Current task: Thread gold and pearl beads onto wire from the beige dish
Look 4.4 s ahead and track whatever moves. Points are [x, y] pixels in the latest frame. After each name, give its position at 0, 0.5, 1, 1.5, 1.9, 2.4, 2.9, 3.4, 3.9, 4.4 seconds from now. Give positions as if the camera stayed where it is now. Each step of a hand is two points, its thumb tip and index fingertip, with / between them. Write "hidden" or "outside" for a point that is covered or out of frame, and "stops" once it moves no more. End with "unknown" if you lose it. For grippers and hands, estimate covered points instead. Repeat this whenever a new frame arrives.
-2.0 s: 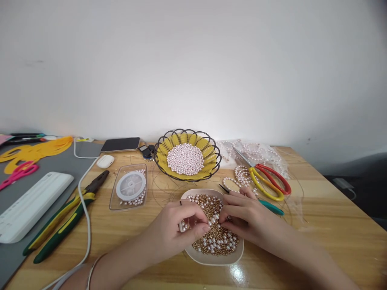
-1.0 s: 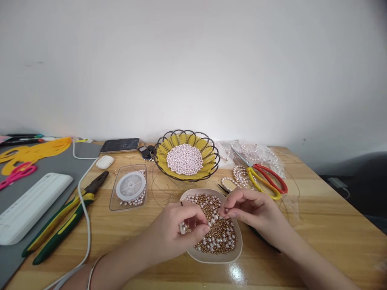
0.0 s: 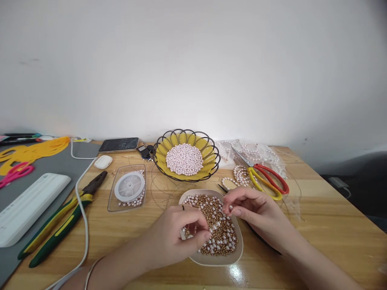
wire strung with gold and pearl beads: [210, 230] [210, 231] [211, 231] [212, 230] [210, 227] [209, 224] [209, 221] [209, 221] [210, 225] [211, 227]
pearl bead: [230, 208] [231, 209] [231, 210] [231, 213] [230, 216] [221, 215] [219, 212] [220, 212] [221, 217] [223, 217]
left hand: [206, 233]/[206, 241] [206, 234]/[205, 242] [207, 234]/[205, 242] [206, 231]/[206, 239] [206, 229]/[203, 238] [204, 225]/[203, 234] [203, 224]/[202, 232] [204, 225]/[203, 233] [206, 226]/[204, 235] [207, 229]/[205, 236]
right hand: [229, 209]/[227, 205] [232, 210]/[231, 208] [232, 213]/[231, 210] [232, 214]/[230, 213] [231, 218]/[231, 215] [221, 214]/[218, 211] [212, 225]/[216, 233] [224, 206]/[226, 208] [238, 207]/[238, 208] [236, 208]/[238, 209]

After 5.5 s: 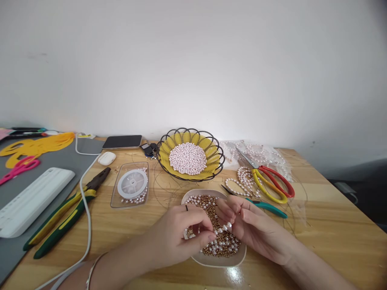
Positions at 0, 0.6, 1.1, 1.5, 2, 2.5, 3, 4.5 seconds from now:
wire strung with gold and pearl beads: [216, 233] [216, 233] [216, 233] [217, 234] [215, 231] [215, 227] [199, 219] [193, 216]
left hand: [211, 234]/[210, 241] [211, 235]/[210, 242] [211, 235]/[210, 243] [211, 236]/[210, 242] [210, 233]/[209, 241] [209, 228]/[208, 237] [207, 219]/[207, 230] [202, 203]/[198, 207]
right hand: [242, 213]/[239, 218] [246, 213]/[240, 213] [244, 212]/[239, 213] [243, 214]/[240, 218] [243, 213]/[241, 215] [238, 211]/[237, 216] [240, 210]/[238, 218] [213, 218]/[216, 224]

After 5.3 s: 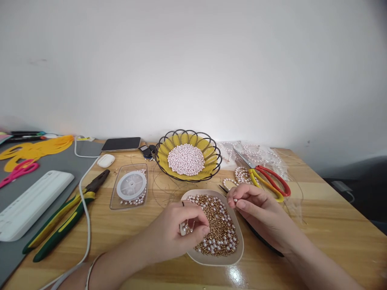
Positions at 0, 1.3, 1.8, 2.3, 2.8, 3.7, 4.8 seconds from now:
wire strung with gold and pearl beads: [189, 226] [187, 231] [187, 232] [188, 224] [196, 216] [196, 221] [196, 223]
pearl bead: [235, 201] [234, 207] [234, 207] [232, 209] [206, 213] [208, 221] [209, 223]
left hand: [205, 228]/[205, 237] [204, 232]/[204, 241] [205, 231]/[205, 242] [205, 224]/[204, 234] [206, 216]/[202, 224] [205, 224]/[203, 234] [205, 226]/[204, 236]
right hand: [234, 201]/[235, 201] [233, 208]/[231, 207] [234, 209]/[231, 207] [232, 211]/[229, 208] [215, 217]/[215, 221] [228, 204]/[231, 207] [232, 206]/[233, 207]

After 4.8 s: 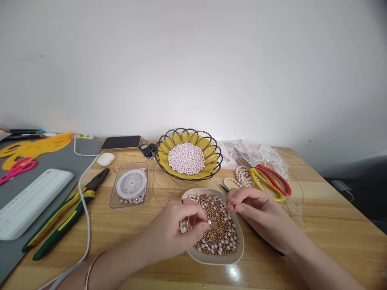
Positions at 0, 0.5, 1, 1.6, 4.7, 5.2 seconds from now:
wire strung with gold and pearl beads: [197, 222] [196, 227] [196, 228] [196, 228] [192, 215] [190, 214]
pearl bead: [210, 222] [211, 227] [210, 228] [210, 228] [206, 213] [205, 213]
left hand: [206, 225]/[204, 236] [207, 228]/[205, 239] [205, 230]/[202, 239] [205, 231]/[201, 240] [203, 215]/[200, 225] [202, 214]/[199, 224]
right hand: [233, 206]/[234, 206] [241, 199]/[239, 203] [239, 207]/[238, 211] [234, 211]/[235, 213] unknown

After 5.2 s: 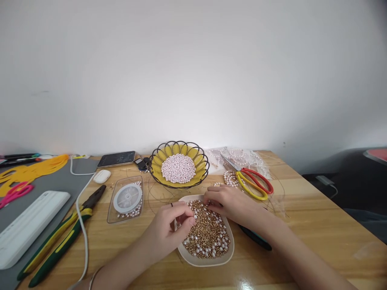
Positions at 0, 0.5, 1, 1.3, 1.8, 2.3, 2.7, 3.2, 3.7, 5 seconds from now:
wire strung with gold and pearl beads: [183, 220] [179, 224] [177, 226] [177, 226] [177, 226] [178, 223] [178, 219] [177, 219] [178, 218] [194, 213]
pearl bead: hidden [207, 191] [211, 191] [210, 195] [210, 197] [209, 198] [210, 197] [211, 198] [208, 194] [198, 211]
left hand: [193, 219]/[191, 228] [191, 220]/[189, 229] [189, 223]/[184, 232] [189, 222]/[185, 231] [189, 222]/[185, 231] [190, 219]/[187, 230] [190, 214]/[186, 225] [188, 214]/[184, 225] [191, 214]/[188, 225] [192, 216]/[192, 225]
right hand: [209, 204]/[206, 208] [207, 192]/[210, 192] [210, 192]/[211, 191] [210, 196]/[210, 194] [210, 199]/[209, 196] [209, 200]/[209, 197] [209, 198]/[211, 196] [210, 202]/[211, 198] [208, 195]/[209, 194] [199, 210]/[200, 209]

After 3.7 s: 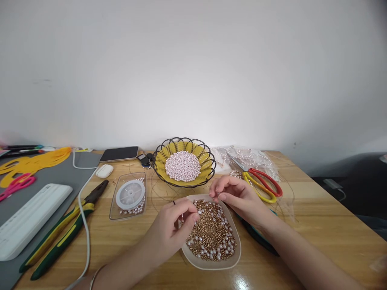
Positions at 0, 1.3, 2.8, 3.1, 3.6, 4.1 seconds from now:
wire strung with gold and pearl beads: [183, 218] [200, 214] stops
pearl bead: [216, 196] [205, 213] [203, 211] stops
right hand: [217, 197]/[218, 195] [206, 211]/[207, 211] [211, 236]/[212, 238] [210, 240]/[210, 238] [204, 221]/[206, 222] [212, 192]/[210, 200]

